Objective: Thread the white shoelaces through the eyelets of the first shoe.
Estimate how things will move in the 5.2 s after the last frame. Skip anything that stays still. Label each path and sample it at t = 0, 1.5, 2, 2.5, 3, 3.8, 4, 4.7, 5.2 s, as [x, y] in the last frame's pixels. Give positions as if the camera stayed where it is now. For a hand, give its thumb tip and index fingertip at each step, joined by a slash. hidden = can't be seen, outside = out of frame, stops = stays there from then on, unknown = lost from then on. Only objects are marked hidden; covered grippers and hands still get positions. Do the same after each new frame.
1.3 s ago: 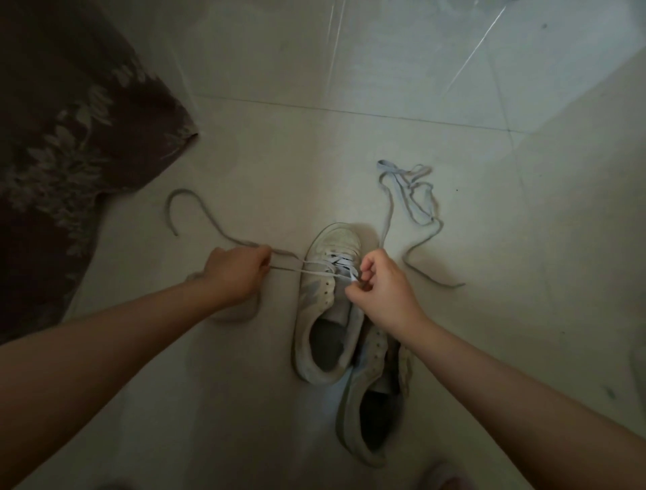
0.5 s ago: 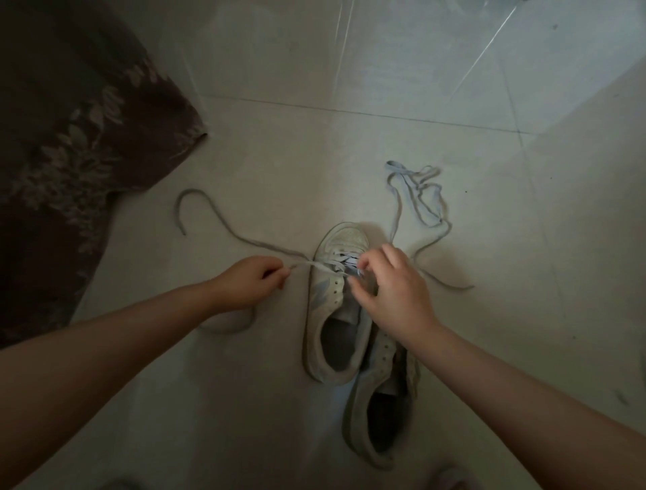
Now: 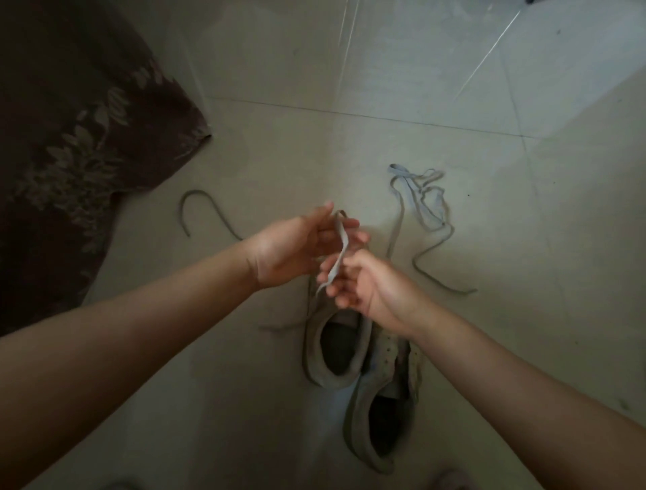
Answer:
partly laced white sneaker: [336, 315] [338, 303] [338, 303] [339, 303] [335, 296] [336, 296] [332, 288] stops
white shoelace, partly threaded: [340, 253] [328, 260] [332, 261] [330, 265] [347, 262] [344, 261] [339, 272] [338, 263] [338, 271]
left hand: [335, 205]/[363, 228] [332, 280]/[331, 271] [334, 282]/[331, 278] [343, 281]/[333, 278] [333, 274]/[330, 270] [326, 269]/[322, 268] [315, 261]/[314, 260] stops
right hand: [336, 259]/[323, 267] [342, 285]/[343, 276] [338, 288]/[339, 281] [340, 286]/[334, 283] [395, 245]/[391, 243] [381, 237]/[381, 248] [386, 230]/[398, 253] [375, 255]/[376, 257] [382, 288]/[388, 299]

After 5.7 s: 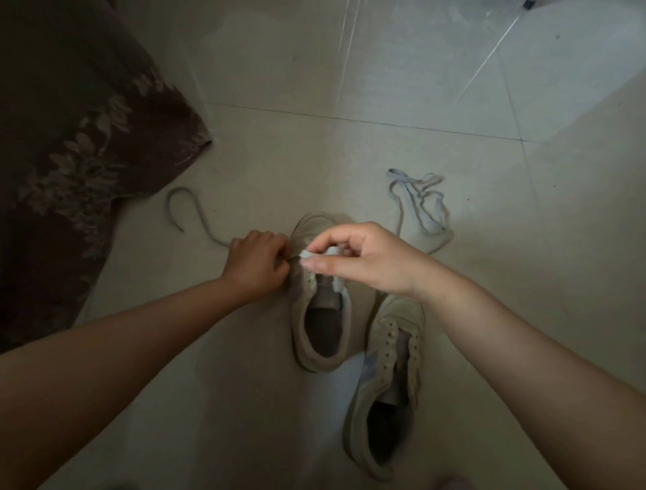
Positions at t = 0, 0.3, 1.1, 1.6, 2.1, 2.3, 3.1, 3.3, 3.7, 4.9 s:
white shoelace, partly threaded: [305, 257] [255, 250] [318, 253] [331, 224] [331, 209] [348, 233] [341, 224] [340, 234] [339, 236] [333, 249]
left hand: [289, 260]/[283, 254] [274, 221]/[267, 222] [295, 172]/[296, 169] [305, 218]/[300, 234] [370, 274]/[347, 285] [353, 272]/[346, 286] [325, 254]/[322, 258] [326, 262]/[328, 260] [326, 260]/[325, 267] [298, 236]/[302, 240]
right hand: [307, 266]/[303, 260] [247, 266]/[243, 245] [343, 239]/[349, 242] [355, 233]/[369, 248] [379, 181]/[385, 186] [418, 155]/[393, 175] [355, 241]/[354, 236] [341, 257]/[343, 251] [339, 259]/[341, 254] [340, 262]/[349, 267]

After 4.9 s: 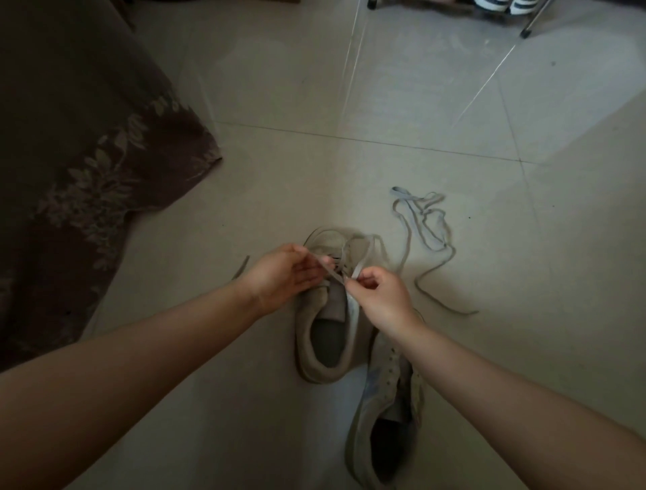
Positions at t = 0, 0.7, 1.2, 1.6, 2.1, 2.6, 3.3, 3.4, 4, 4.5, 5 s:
white shoelace, partly threaded: [338, 265] [345, 256] [326, 268] [335, 268] [331, 272] [357, 253] [354, 260] [353, 261] [348, 261] [342, 283] [344, 286]
left hand: [304, 252]/[308, 256] [338, 294]/[329, 288] [268, 255]/[265, 251] [330, 255]/[319, 247] [315, 242]/[320, 261] [361, 258]/[358, 261] [351, 262]/[344, 260] [354, 267]/[349, 260] [335, 291]/[334, 285] [309, 288]/[315, 277] [301, 291]/[308, 284]
right hand: [344, 277]/[353, 283] [344, 280]/[350, 283] [347, 280]/[355, 277] [345, 281]/[352, 282] [335, 284]/[344, 275] [366, 243]/[363, 238] [356, 277]/[352, 255] [354, 273]/[349, 259] [354, 264]/[350, 267] [351, 290]/[346, 288] [350, 290]/[352, 292]

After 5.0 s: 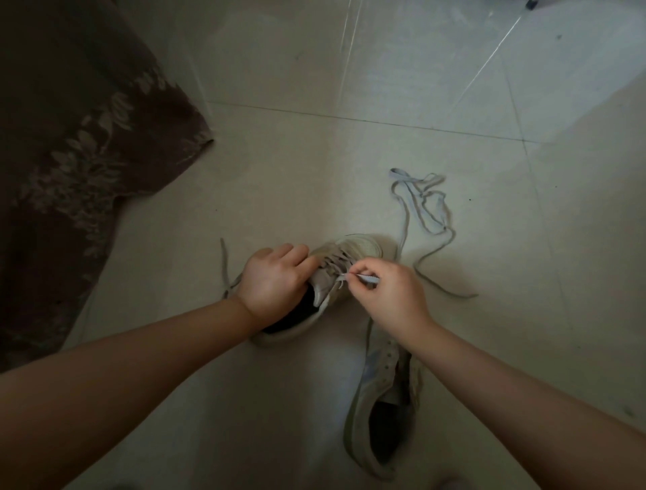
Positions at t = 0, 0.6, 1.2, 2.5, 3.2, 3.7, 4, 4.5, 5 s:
white shoelace, partly threaded: [341, 271] [338, 256] [335, 259] [333, 261] [315, 263] [329, 262] [321, 262] [307, 273] [315, 257]
left hand: [297, 276]/[305, 268] [321, 272]/[315, 266] [328, 261]/[326, 249] [317, 240]/[316, 246] [221, 248]/[212, 261] [323, 268]/[316, 264] [286, 250]/[280, 252] [280, 276]/[282, 288] [304, 236]/[297, 244]
right hand: [348, 275]/[350, 276] [339, 265]/[338, 261] [334, 268]/[335, 263] [332, 277]/[336, 262] [339, 276]/[354, 257] [338, 278]/[343, 247] [338, 274]/[333, 250] [323, 274]/[320, 272] [328, 265]/[321, 254]

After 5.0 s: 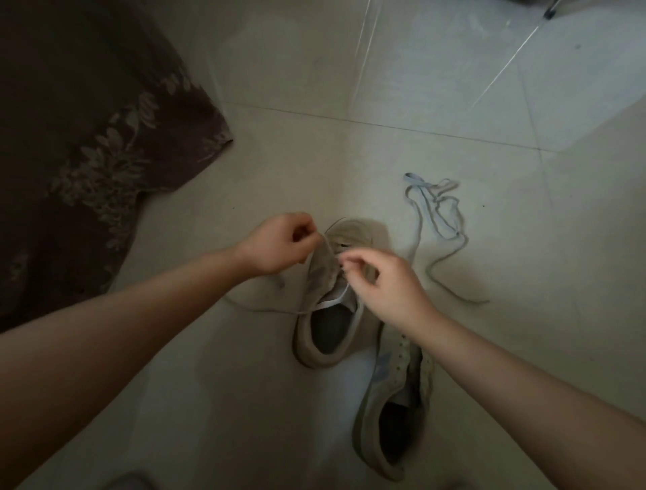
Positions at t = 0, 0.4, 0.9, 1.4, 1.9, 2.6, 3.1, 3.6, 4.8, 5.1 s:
partly laced white sneaker: [332, 291] [332, 291] [332, 291] [332, 291] [332, 291] [344, 270] [318, 271] [319, 273] stops
white shoelace, partly threaded: [331, 257] [352, 251] [346, 236] [342, 257] [363, 253] [352, 261] [338, 262] [339, 273] [338, 279] [336, 278]
left hand: [321, 235]/[313, 244] [319, 220]/[319, 235] [252, 205]/[248, 210] [344, 224]/[339, 208] [361, 232]/[347, 230] [356, 273]/[367, 276] [318, 261]/[305, 256] [331, 276]/[315, 261] [329, 282]/[313, 265] [328, 284]/[311, 261]
right hand: [344, 264]/[336, 254] [366, 226]/[365, 226] [363, 214]/[370, 228] [330, 229]/[333, 205] [366, 228]/[355, 218] [363, 264]/[358, 266] [355, 266]/[347, 262] [351, 272]/[344, 274] [339, 278]/[336, 274] [339, 276]/[336, 273]

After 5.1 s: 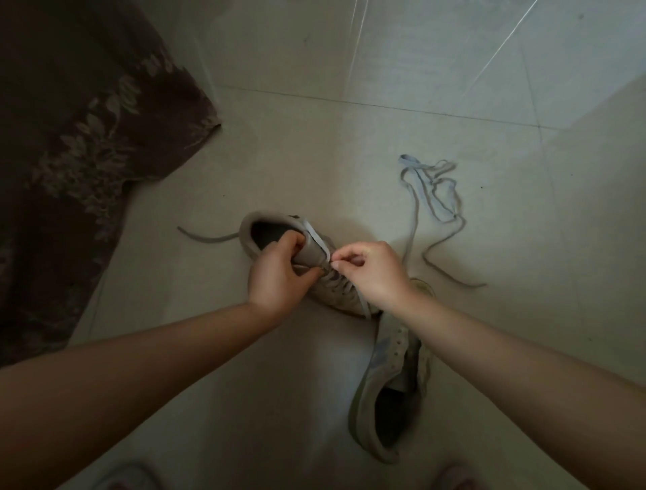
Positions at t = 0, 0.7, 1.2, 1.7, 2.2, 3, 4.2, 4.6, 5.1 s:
partly laced white sneaker: [313, 265] [313, 263] [311, 242] [332, 276] [316, 287] [310, 270] stops
white shoelace, partly threaded: [330, 265] [329, 259] [328, 232] [327, 245] [337, 263] [323, 242] [349, 271] [332, 251] [329, 249]
left hand: [322, 270]/[304, 247] [325, 261]/[322, 260] [312, 234]/[288, 245] [347, 299]/[317, 239] [321, 277]/[297, 252] [311, 258]/[288, 241] [353, 275]/[320, 272] [341, 273]/[321, 279] [333, 278]/[323, 281]
right hand: [333, 262]/[330, 259] [325, 276]/[333, 249] [337, 234]/[335, 230] [343, 229]/[340, 232] [347, 259]/[365, 264] [331, 253]/[358, 237] [403, 217]/[394, 213] [350, 265]/[341, 263] [346, 266]/[337, 263]

